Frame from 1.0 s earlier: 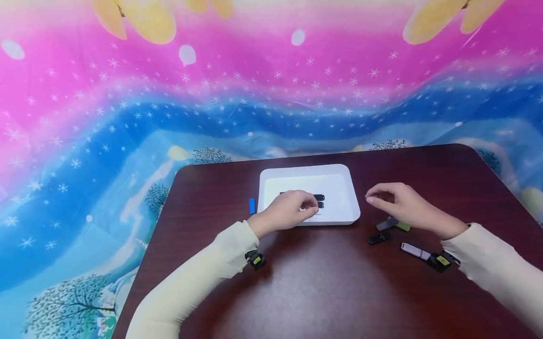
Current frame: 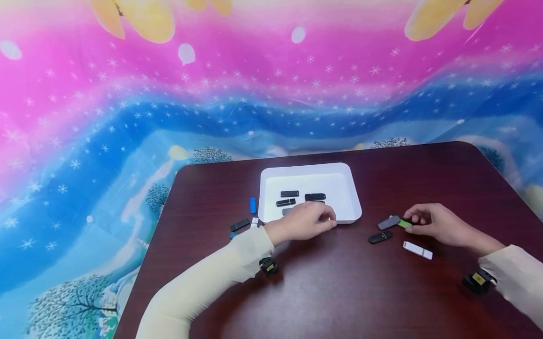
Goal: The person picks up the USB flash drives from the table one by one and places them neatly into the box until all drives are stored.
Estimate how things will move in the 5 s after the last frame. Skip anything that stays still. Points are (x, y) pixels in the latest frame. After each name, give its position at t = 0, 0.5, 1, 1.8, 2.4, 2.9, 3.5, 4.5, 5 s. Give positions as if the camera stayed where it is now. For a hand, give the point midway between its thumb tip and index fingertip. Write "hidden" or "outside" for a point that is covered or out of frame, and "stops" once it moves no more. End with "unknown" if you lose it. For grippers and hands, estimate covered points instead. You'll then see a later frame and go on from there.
lime green USB flash drive: (404, 224) (404, 224) (405, 224) (404, 225) (404, 222) (407, 214) (400, 206) (382, 194) (364, 189)
left hand: (339, 224) (345, 227) (352, 235) (357, 237) (356, 237) (356, 235) (350, 228) (336, 219) (327, 216)
right hand: (411, 225) (415, 228) (414, 230) (413, 230) (416, 228) (421, 219) (415, 211) (396, 199) (377, 194)

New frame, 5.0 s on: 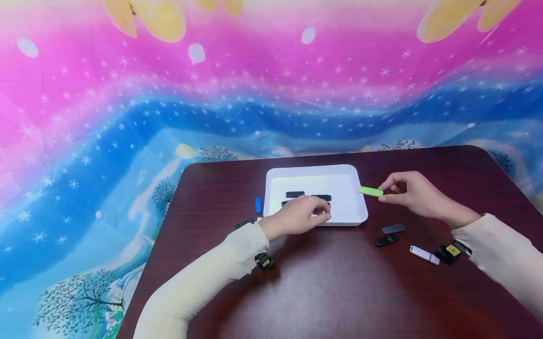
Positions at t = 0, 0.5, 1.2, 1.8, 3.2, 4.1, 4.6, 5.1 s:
lime green USB flash drive: (371, 191) (349, 186) (323, 184) (318, 189) stops
left hand: (333, 218) (323, 214) (309, 206) (309, 208) (308, 204) (299, 211) (283, 207) (267, 205)
right hand: (385, 197) (359, 190) (334, 185) (327, 190) (324, 183) (325, 202) (321, 211) (314, 219)

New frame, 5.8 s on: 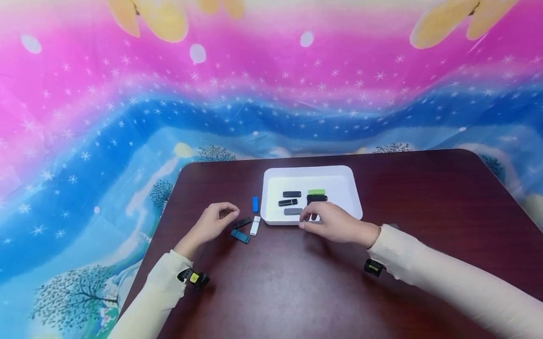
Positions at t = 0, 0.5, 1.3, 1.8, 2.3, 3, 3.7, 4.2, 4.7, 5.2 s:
teal USB flash drive: (241, 235) (241, 235) (241, 236) (241, 236) (241, 236) (241, 237) (240, 231) (241, 220) (258, 201) (280, 188)
left hand: (241, 213) (236, 232) (237, 236) (238, 236) (238, 236) (236, 239) (235, 234) (237, 222) (253, 204) (275, 190)
right hand: (303, 226) (293, 234) (290, 242) (290, 243) (286, 245) (284, 249) (281, 239) (286, 227) (302, 211) (315, 201)

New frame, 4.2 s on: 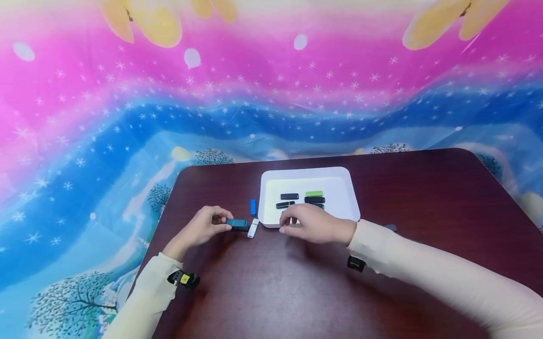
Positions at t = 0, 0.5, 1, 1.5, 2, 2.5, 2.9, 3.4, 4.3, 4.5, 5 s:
teal USB flash drive: (237, 223) (254, 204) (276, 191) (287, 186) (291, 185) (291, 189) stops
left hand: (234, 225) (250, 206) (272, 192) (283, 187) (287, 185) (287, 191) (289, 186) (287, 184) (294, 197) (296, 199) (309, 208)
right hand: (283, 230) (299, 213) (311, 203) (319, 199) (318, 200) (319, 201) (319, 200) (318, 198) (323, 208) (329, 209) (349, 210)

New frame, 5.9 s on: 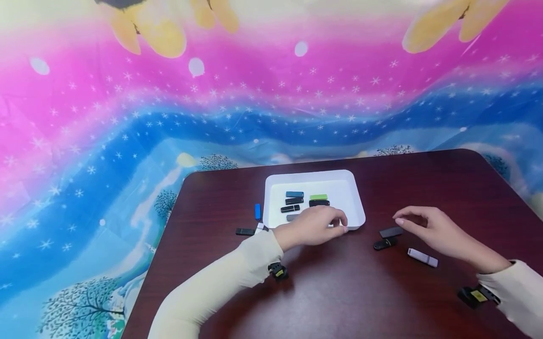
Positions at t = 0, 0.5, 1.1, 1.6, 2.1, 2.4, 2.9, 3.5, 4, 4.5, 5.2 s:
white USB flash drive: (423, 257) (423, 257) (423, 257) (422, 256) (423, 258) (423, 259) (426, 258) (426, 250) (426, 241) (422, 233) (410, 220)
left hand: (349, 229) (364, 241) (371, 258) (373, 264) (374, 266) (375, 267) (378, 267) (380, 259) (378, 251) (372, 243) (356, 230)
right hand: (400, 221) (423, 240) (432, 261) (432, 263) (436, 263) (436, 263) (439, 261) (439, 254) (442, 243) (439, 234) (425, 222)

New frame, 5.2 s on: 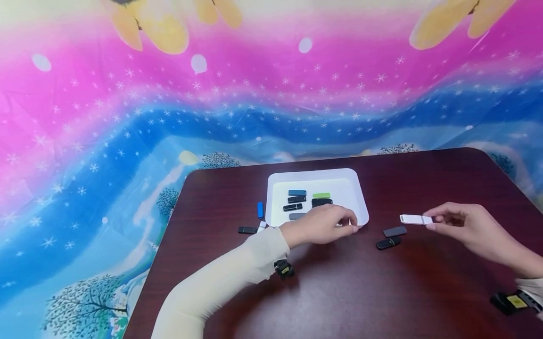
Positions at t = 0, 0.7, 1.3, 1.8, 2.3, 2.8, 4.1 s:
white USB flash drive: (416, 219) (399, 211) (377, 201) (357, 194) (337, 185) (320, 184) (320, 189)
left hand: (360, 229) (342, 220) (325, 212) (314, 206) (306, 202) (303, 202) (302, 205)
right hand: (431, 222) (414, 214) (389, 205) (367, 197) (345, 187) (330, 185) (329, 189)

